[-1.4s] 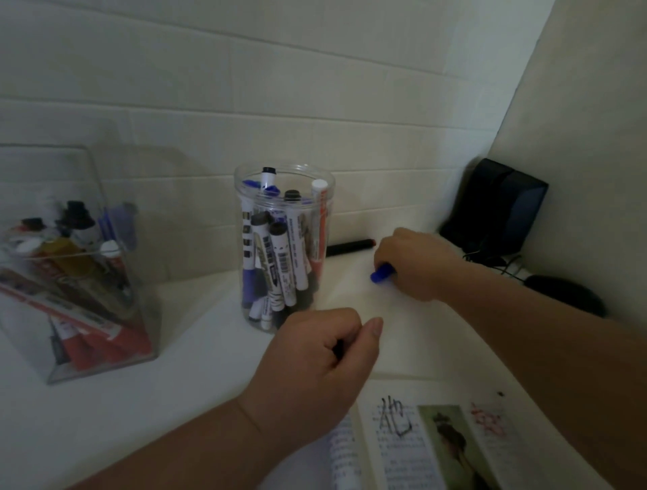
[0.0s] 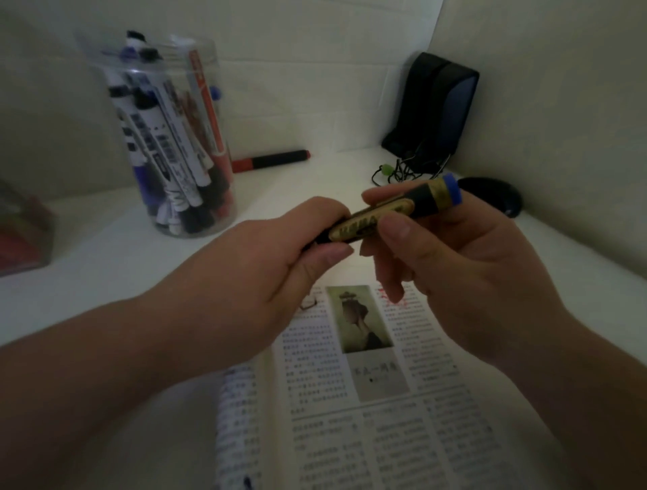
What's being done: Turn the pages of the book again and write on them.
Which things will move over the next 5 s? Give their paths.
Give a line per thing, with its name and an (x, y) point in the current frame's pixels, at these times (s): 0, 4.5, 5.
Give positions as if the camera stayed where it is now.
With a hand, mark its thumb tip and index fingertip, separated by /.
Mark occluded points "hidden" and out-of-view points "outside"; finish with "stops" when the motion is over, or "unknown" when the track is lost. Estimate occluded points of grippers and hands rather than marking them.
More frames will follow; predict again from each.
black and gold marker with blue end: (389, 213) hidden (395, 265)
left hand: (348, 244)/(354, 242) (283, 279)/(292, 277) (283, 283)/(301, 271)

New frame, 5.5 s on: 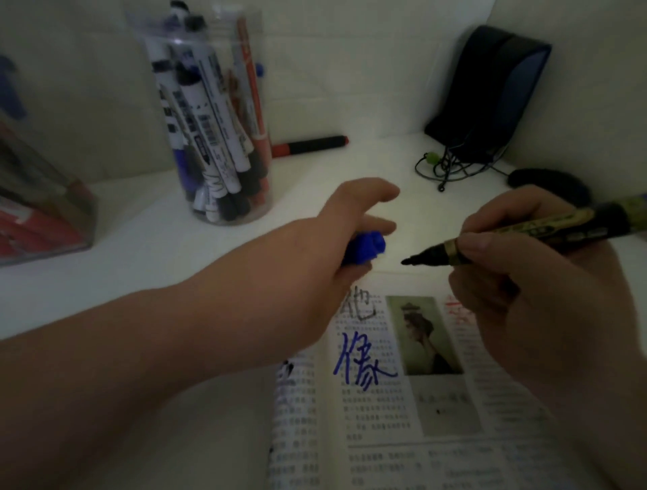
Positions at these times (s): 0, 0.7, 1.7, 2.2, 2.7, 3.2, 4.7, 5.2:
black and gold marker with blue end: (536, 235) (460, 251) (418, 228) (380, 57) outside hidden hidden hidden
blue marker cap: (364, 248) (349, 252) (312, 239) (282, 165) hidden hidden hidden hidden
round clear jar of markers: (210, 116) (210, 116) (210, 116) (210, 116) (210, 116) (209, 118) (206, 57) (169, 125)
left hand: (379, 263)/(423, 210) (398, 268)/(386, 241) (370, 224)/(352, 207) (287, 156)/(326, 247) (346, 215)/(308, 253) (351, 226)/(309, 259) (359, 237)/(319, 261) (357, 235)/(311, 265)
right hand: (475, 249)/(479, 248) (454, 253)/(426, 236) (457, 221)/(446, 222) outside outside (132, 49)/outside outside (163, 30)/outside

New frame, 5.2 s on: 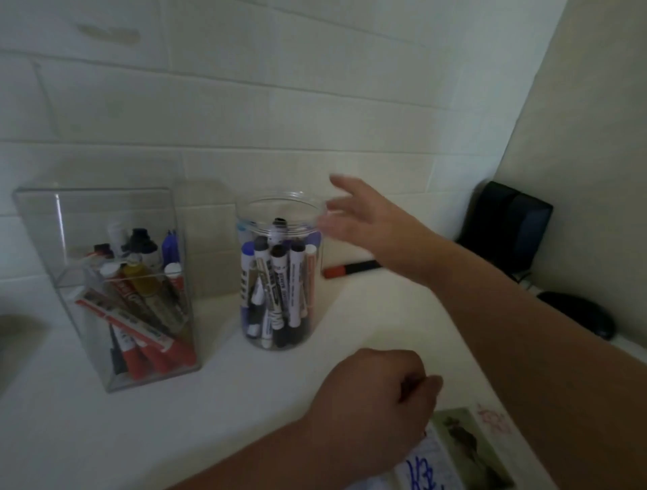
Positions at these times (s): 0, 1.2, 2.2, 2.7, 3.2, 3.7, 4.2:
black marker with red end: (356, 268) (526, 359) (521, 402) (532, 407) (556, 416) (601, 405) (567, 408)
red marker cap: (334, 272) (494, 326) hidden hidden hidden hidden hidden
left hand: (443, 376)/(406, 402) (455, 391)/(424, 412) (525, 451)/(508, 429) (530, 437)/(533, 452) (483, 382)/(464, 402) (506, 448)/(487, 459) (460, 414)/(465, 430)
right hand: (309, 226)/(325, 179) (531, 369)/(512, 360) (517, 413)/(507, 422) (540, 427)/(515, 427) (554, 426)/(553, 421) (581, 454)/(553, 427) (529, 456)/(531, 456)

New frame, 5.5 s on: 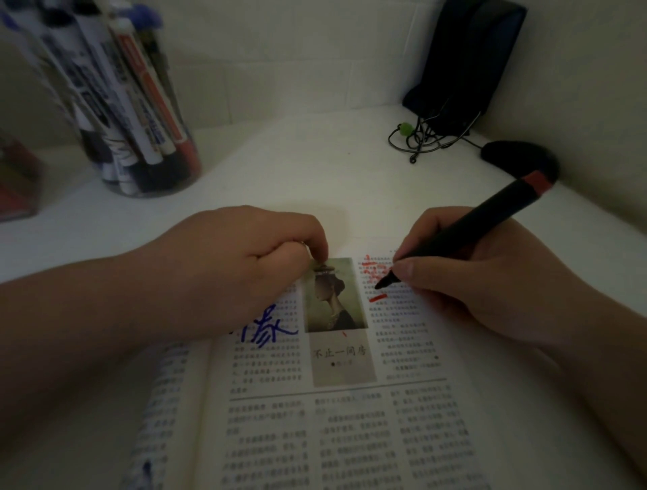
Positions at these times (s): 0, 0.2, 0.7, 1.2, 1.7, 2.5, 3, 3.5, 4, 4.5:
black marker with red end: (465, 230) (464, 231) (457, 246) (471, 235) (472, 230) (473, 243) (468, 255) (470, 244) (501, 218) (485, 210)
left hand: (306, 243)/(322, 251) (318, 245)/(326, 252) (308, 244)/(319, 259) (309, 246)/(323, 255) (309, 247)/(323, 258) (308, 240)/(321, 263) (311, 242)/(324, 259) (308, 241)/(321, 260) (302, 231)/(324, 250) (309, 216)/(322, 173)
right hand: (394, 266)/(400, 272) (393, 268)/(399, 271) (392, 285)/(400, 289) (401, 279)/(410, 284) (406, 278)/(420, 282) (400, 288)/(412, 287) (401, 303)/(410, 307) (402, 294)/(417, 295) (432, 264)/(422, 247) (425, 223)/(449, 204)

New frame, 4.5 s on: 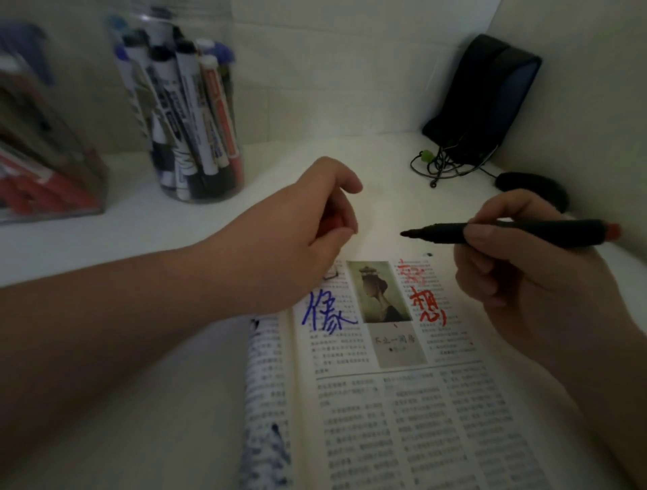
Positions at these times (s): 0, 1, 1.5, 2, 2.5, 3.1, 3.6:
black marker with red end: (512, 233) (431, 253) (414, 277) (404, 238) (352, 56) outside hidden
red marker cap: hidden hidden hidden hidden (220, 64) (184, 10) hidden
left hand: (352, 230)/(367, 193) (392, 214)/(348, 224) (374, 177)/(313, 248) (374, 201)/(312, 236) (140, 40)/(101, 31) (214, 149)/(138, 72) (216, 150)/(137, 67)
right hand: (458, 242)/(479, 227) (433, 277)/(442, 248) (436, 302)/(431, 282) (439, 247)/(428, 235) (416, 36)/(402, 20) outside outside

